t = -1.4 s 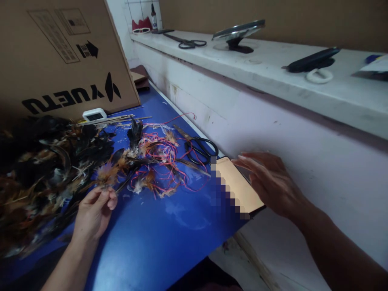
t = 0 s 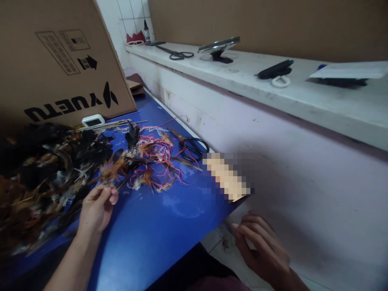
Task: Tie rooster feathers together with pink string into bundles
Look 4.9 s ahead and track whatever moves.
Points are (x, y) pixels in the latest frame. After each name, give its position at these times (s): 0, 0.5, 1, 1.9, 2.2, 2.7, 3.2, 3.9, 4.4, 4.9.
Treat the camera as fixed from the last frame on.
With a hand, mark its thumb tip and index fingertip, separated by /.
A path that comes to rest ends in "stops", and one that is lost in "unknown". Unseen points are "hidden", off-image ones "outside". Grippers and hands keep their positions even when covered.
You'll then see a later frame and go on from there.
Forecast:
small brown feather bundle: (110, 171) (110, 171) (110, 172) (111, 171) (110, 171) (117, 175) (120, 174) stops
left hand: (113, 189)/(108, 190) (113, 189)/(109, 189) (113, 189)/(108, 188) (114, 189)/(109, 189) (112, 191)/(107, 189) (118, 192)/(115, 191) (121, 192)/(118, 192) stops
right hand: (238, 229)/(234, 230) (221, 242)/(212, 242) (234, 234)/(226, 231) (249, 214)/(244, 210) (251, 212)/(246, 207) (254, 213)/(250, 207) (253, 213)/(248, 205) (247, 174)/(235, 162) (244, 187)/(234, 176) (273, 198)/(277, 199)

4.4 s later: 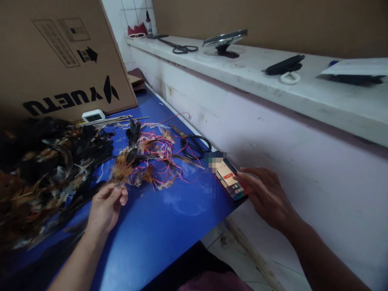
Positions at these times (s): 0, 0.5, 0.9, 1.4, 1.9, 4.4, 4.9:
small brown feather bundle: (122, 169) (122, 170) (121, 171) (122, 171) (122, 171) (120, 170) (110, 170)
left hand: (123, 189)/(120, 189) (124, 189)/(120, 189) (123, 189)/(120, 188) (122, 189)/(120, 189) (123, 188)/(120, 188) (119, 189)/(119, 188) (110, 188)/(113, 187)
right hand: (247, 186)/(237, 175) (276, 198)/(281, 199) (251, 191)/(247, 177) (240, 181)/(232, 171) (250, 181)/(240, 169) unknown

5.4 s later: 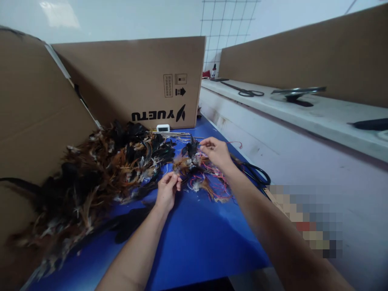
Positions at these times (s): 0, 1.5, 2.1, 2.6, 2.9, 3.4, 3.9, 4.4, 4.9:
small brown feather bundle: (181, 165) (176, 164) (189, 168) (188, 167) (186, 167) (169, 159) (159, 157) (155, 156) (162, 159)
left hand: (178, 175)/(178, 176) (174, 173)/(173, 175) (186, 179)/(185, 181) (184, 178)/(182, 177) (184, 178)/(182, 179) (173, 173)/(169, 175) (164, 171)/(163, 173) (160, 170)/(159, 173) (165, 174)/(163, 175)
right hand: (202, 147)/(200, 145) (189, 163)/(187, 165) (188, 177)/(183, 179) (188, 176)/(183, 180) (188, 176)/(182, 179) (186, 179)/(181, 180) (192, 176)/(189, 178) (196, 176)/(193, 178) (182, 171)/(173, 160)

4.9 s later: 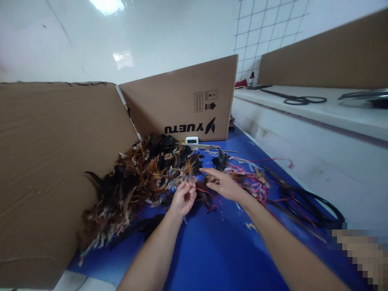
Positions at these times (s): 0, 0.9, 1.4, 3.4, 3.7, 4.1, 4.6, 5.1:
small brown feather bundle: (189, 170) (189, 171) (201, 178) hidden (202, 181) (207, 180) (211, 181) (212, 184)
length of pink string: (207, 193) (208, 198) (215, 204) hidden (210, 218) (214, 214) (218, 217) (220, 223)
loose brown and white feather: (210, 181) (208, 181) (234, 165) hidden hidden hidden hidden hidden
left hand: (191, 184)/(189, 185) (191, 184)/(190, 186) (199, 187)/(200, 191) unknown
right hand: (208, 184)/(200, 171) (209, 175)/(210, 179) (233, 160)/(239, 161) (116, 214)/(112, 214) (201, 192)/(197, 188) (209, 200)/(206, 193) (214, 200)/(210, 200) (213, 203)/(210, 202)

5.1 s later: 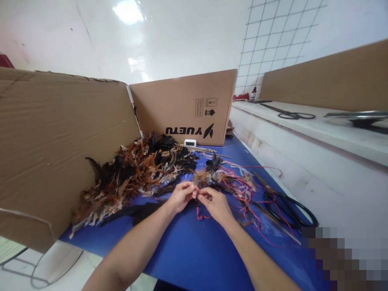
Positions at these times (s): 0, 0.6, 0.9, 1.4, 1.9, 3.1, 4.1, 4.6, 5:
length of pink string: (202, 213) (202, 216) (206, 219) (207, 218) (209, 219) (208, 214) (213, 224) (210, 222) (209, 220)
left hand: (196, 186)/(197, 190) (197, 187)/(198, 190) (198, 188)/(199, 191) (199, 188)/(199, 191) (199, 188)/(199, 191) (199, 189)/(199, 192) (202, 192)/(201, 197) (201, 191)/(201, 194) (199, 188)/(200, 191)
right hand: (200, 195)/(197, 195) (200, 195)/(199, 196) (200, 194)/(200, 197) (199, 193)/(201, 196) (201, 192)/(203, 195) (202, 191)/(201, 193) (203, 195)/(202, 196) (202, 193)/(204, 196) (204, 189)/(206, 192)

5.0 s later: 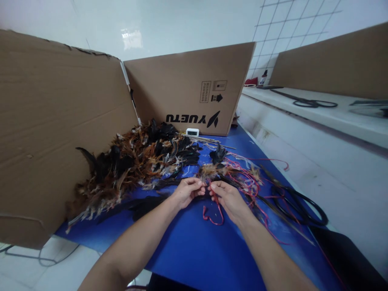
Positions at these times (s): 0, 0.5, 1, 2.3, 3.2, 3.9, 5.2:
small brown feather bundle: (208, 172) (208, 174) (208, 173) (207, 171) (202, 169) stops
left hand: (204, 183)/(204, 185) (206, 184)/(206, 187) (206, 183)/(205, 185) (204, 181)/(203, 183) (197, 175)/(197, 178) stops
right hand: (210, 185)/(211, 187) (206, 186)/(209, 188) (208, 185)/(210, 187) (210, 183)/(210, 184) (215, 185)/(213, 182) (214, 186)/(212, 190) (216, 195)/(214, 194)

